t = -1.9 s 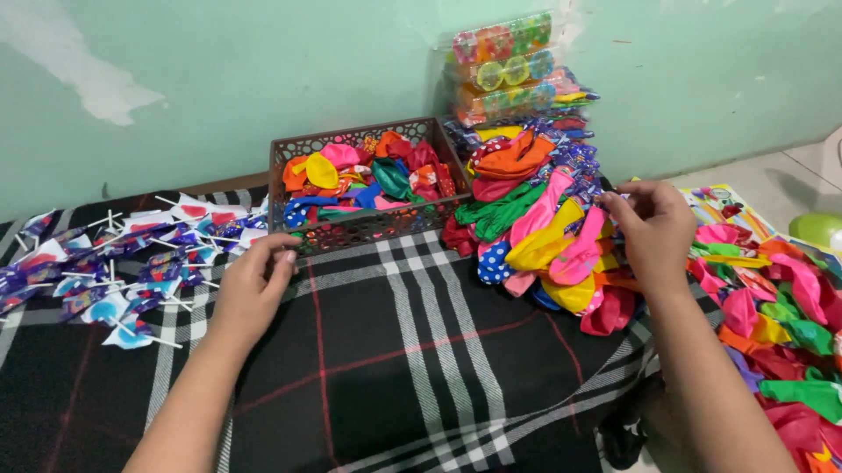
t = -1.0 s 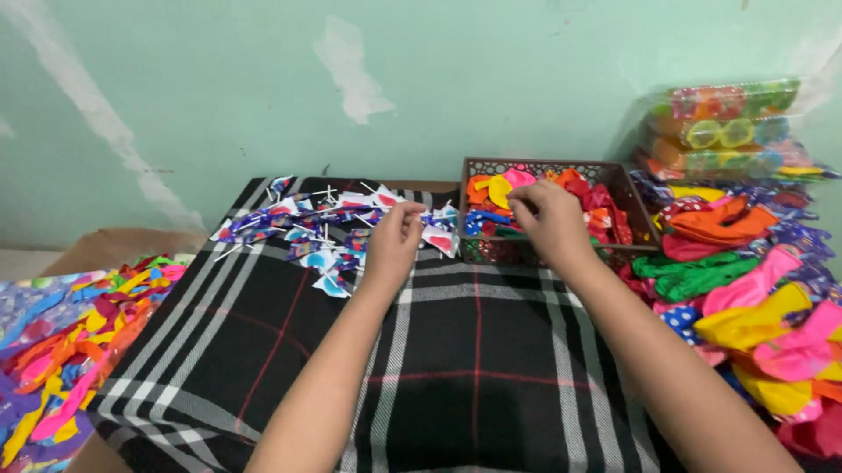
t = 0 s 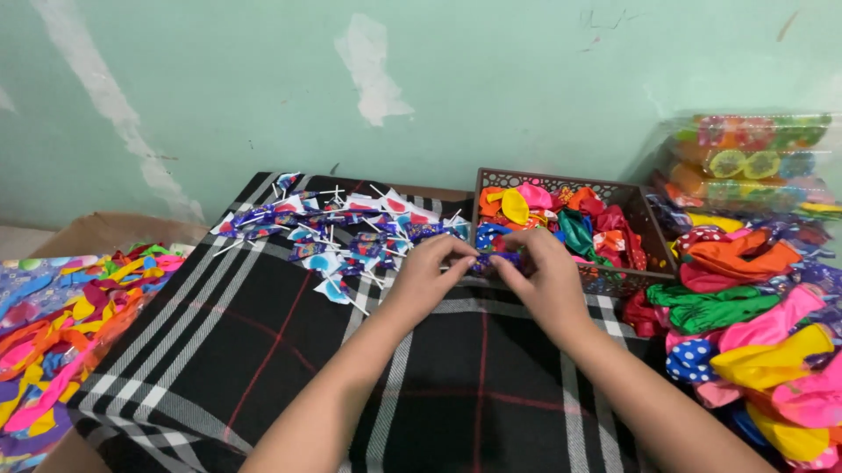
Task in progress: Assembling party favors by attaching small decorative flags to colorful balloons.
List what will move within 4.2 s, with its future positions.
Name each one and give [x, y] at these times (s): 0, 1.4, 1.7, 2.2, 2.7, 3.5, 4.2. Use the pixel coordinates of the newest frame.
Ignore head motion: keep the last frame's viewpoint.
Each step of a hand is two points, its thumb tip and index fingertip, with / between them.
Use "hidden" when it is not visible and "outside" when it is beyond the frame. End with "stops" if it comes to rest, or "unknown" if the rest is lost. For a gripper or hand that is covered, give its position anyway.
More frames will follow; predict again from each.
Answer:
purple-wrapped lollipop: [489, 263] [512, 253] [502, 252] [504, 251] [521, 239] [561, 170] [506, 284]
left hand: [475, 260]/[478, 253] [509, 269]/[504, 263] [509, 271]/[499, 263] [499, 264]/[494, 257] [494, 258]/[486, 228] [486, 257]/[496, 241] [479, 244]/[505, 246]
right hand: [494, 259]/[503, 241] [513, 271]/[519, 266] [507, 268]/[521, 268] [505, 271]/[499, 265] [511, 258]/[514, 250] [554, 196]/[560, 195] [507, 297]/[506, 284]

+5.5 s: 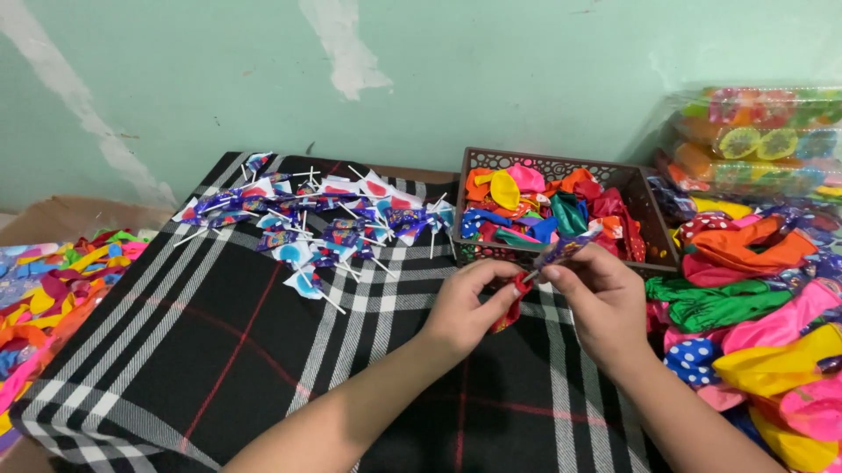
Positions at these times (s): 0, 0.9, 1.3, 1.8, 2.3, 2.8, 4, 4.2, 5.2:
purple-wrapped lollipop: [564, 251] [544, 254] [547, 262] [546, 259] [551, 255] [533, 238] [524, 262] [523, 266] [540, 257]
red balloon with gold print: [509, 305] [501, 299] [503, 301] [503, 303] [508, 283] [492, 292] [527, 337] [522, 343] [504, 308]
left hand: [520, 287]/[524, 273] [514, 282]/[517, 275] [512, 280]/[519, 272] [516, 277]/[523, 274] [512, 273]/[514, 284] [500, 263]/[509, 265] [516, 281]/[515, 274] [514, 284]/[513, 279] [528, 296]/[530, 275]
right hand: [549, 270]/[551, 258] [516, 282]/[518, 273] [525, 284]/[527, 280] [510, 306]/[512, 265] [535, 279]/[536, 267] [529, 267]/[529, 259] [534, 272]/[537, 279] [532, 274]/[537, 283] [528, 266]/[534, 236]

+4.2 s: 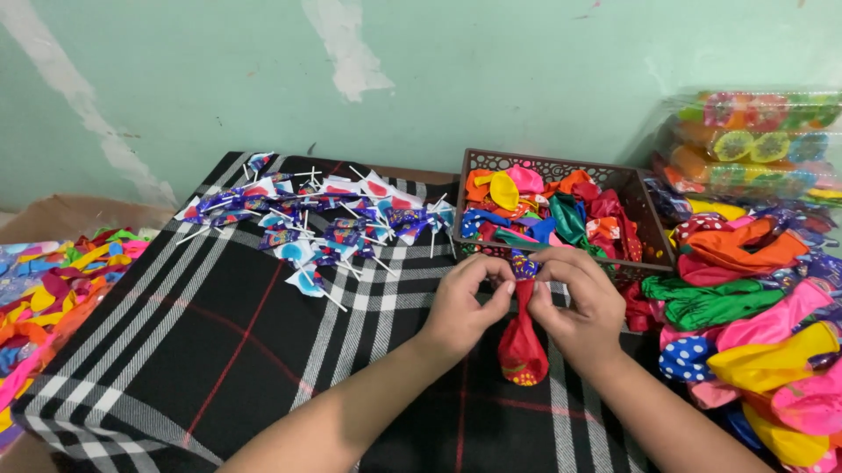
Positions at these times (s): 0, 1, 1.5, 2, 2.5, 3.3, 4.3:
purple-wrapped lollipop: [524, 267] [540, 258] [607, 297] outside hidden hidden hidden
red balloon with gold print: [522, 343] [506, 307] [559, 341] [779, 332] stops
purple-wrapped lollipop: hidden hidden hidden hidden hidden [425, 214] [520, 201]
left hand: [515, 284]/[514, 279] [528, 296]/[530, 276] [551, 331]/[557, 342] [533, 332]/[544, 340] [440, 231]/[456, 222] [360, 210]/[369, 199] [516, 230]/[523, 218]
right hand: [533, 274]/[538, 283] [529, 267]/[535, 237] [592, 302]/[604, 268] outside [735, 289]/[791, 237] [431, 222]/[425, 219] [527, 226]/[524, 197]

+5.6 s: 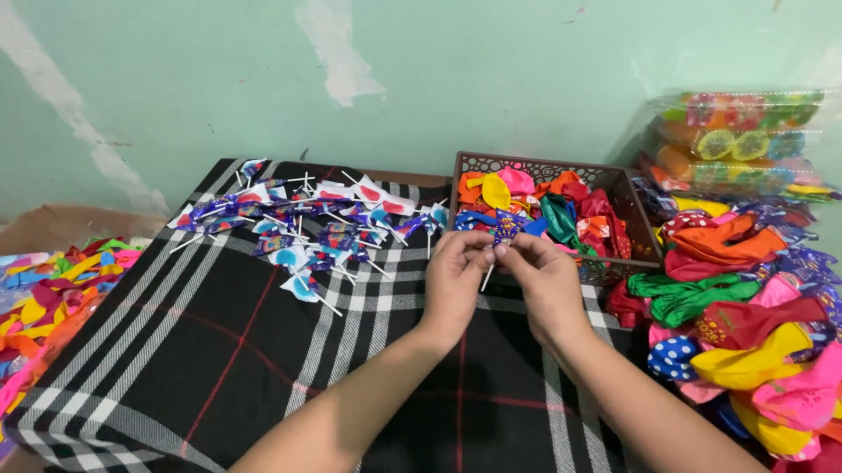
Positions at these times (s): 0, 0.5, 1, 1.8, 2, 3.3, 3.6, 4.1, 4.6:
purple-wrapped lollipop: [505, 233] [572, 168] [576, 187] [569, 146] [525, 195] [541, 209] [584, 190] [546, 220] [531, 232]
red balloon with gold print: hidden hidden hidden [556, 171] [503, 219] [500, 259] [485, 276] [495, 286] [501, 280]
left hand: [493, 248]/[493, 235] [478, 245]/[470, 222] [471, 243]/[474, 226] [478, 245]/[498, 241] [487, 241]/[493, 224] [491, 246]/[490, 233] [499, 259]/[501, 228] [512, 266]/[507, 235] [507, 260]/[500, 229]
right hand: [496, 249]/[500, 240] [565, 192]/[567, 190] [577, 200]/[580, 192] [570, 171]/[574, 161] [523, 217]/[519, 202] [538, 226]/[539, 215] [573, 217]/[575, 202] [529, 241]/[538, 214] [520, 254]/[524, 225]

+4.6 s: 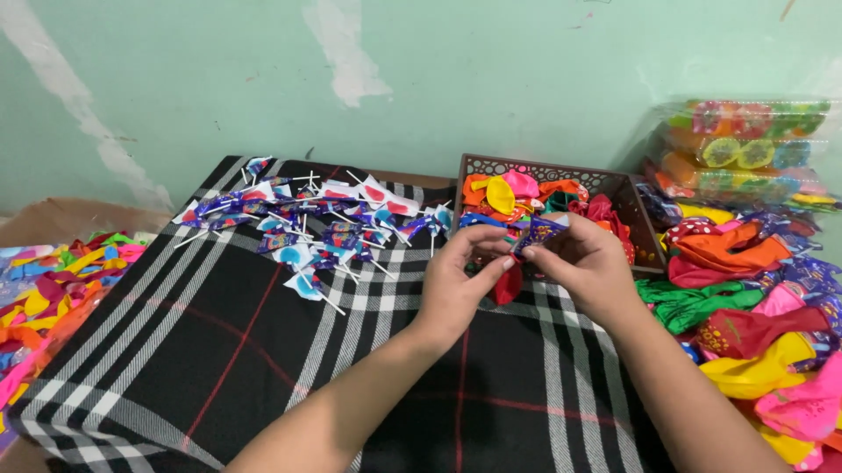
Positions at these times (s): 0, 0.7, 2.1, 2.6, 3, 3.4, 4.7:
purple-wrapped lollipop: [537, 234] [530, 243] [512, 217] [515, 222] [524, 227] [518, 230] [530, 230]
red balloon with gold print: [507, 281] [488, 302] [488, 282] [492, 286] [499, 293] [493, 307] [495, 273]
left hand: [512, 261]/[506, 230] [510, 265]/[500, 243] [496, 246]/[495, 232] [503, 252]/[499, 237] [512, 258]/[509, 246] [499, 252]/[504, 242] [517, 264]/[515, 260]
right hand: [525, 255]/[530, 227] [516, 266]/[518, 242] [510, 250]/[508, 243] [513, 250]/[515, 251] [531, 242]/[530, 241] [527, 246]/[529, 246] [514, 242]/[516, 230]

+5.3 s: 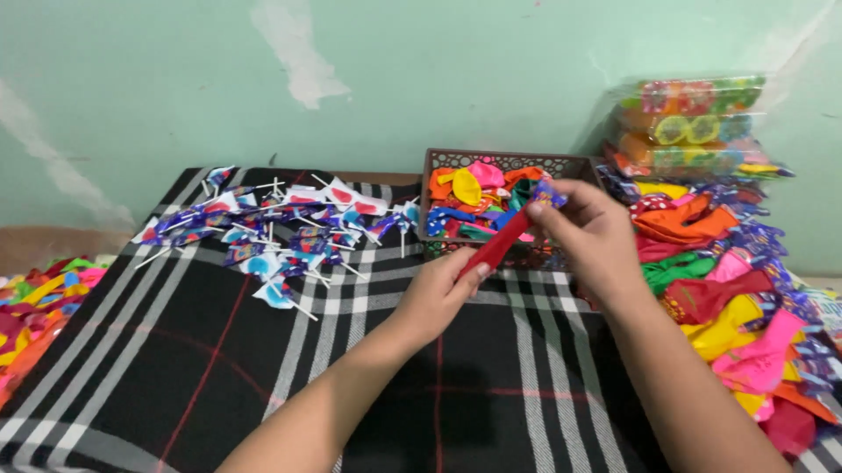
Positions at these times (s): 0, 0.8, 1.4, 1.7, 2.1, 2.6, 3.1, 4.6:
purple-wrapped lollipop: [549, 194] [768, 261] [757, 250] hidden hidden hidden hidden hidden
red balloon with gold print: [495, 247] [706, 302] stops
red balloon with gold print: hidden hidden hidden hidden hidden [440, 207] [420, 224] [343, 196]
left hand: [487, 269]/[490, 274] [466, 270]/[479, 268] [435, 240]/[446, 232] [391, 216]/[406, 216] [372, 217]/[388, 222] [407, 230]/[412, 210] [429, 255]/[408, 194] [345, 194]/[352, 196]
right hand: [533, 208]/[538, 188] [772, 271]/[793, 257] [764, 264]/[790, 264] [631, 232]/[632, 232] [457, 205]/[451, 196] [467, 189]/[465, 187] [432, 209]/[426, 194] [443, 228]/[436, 217]

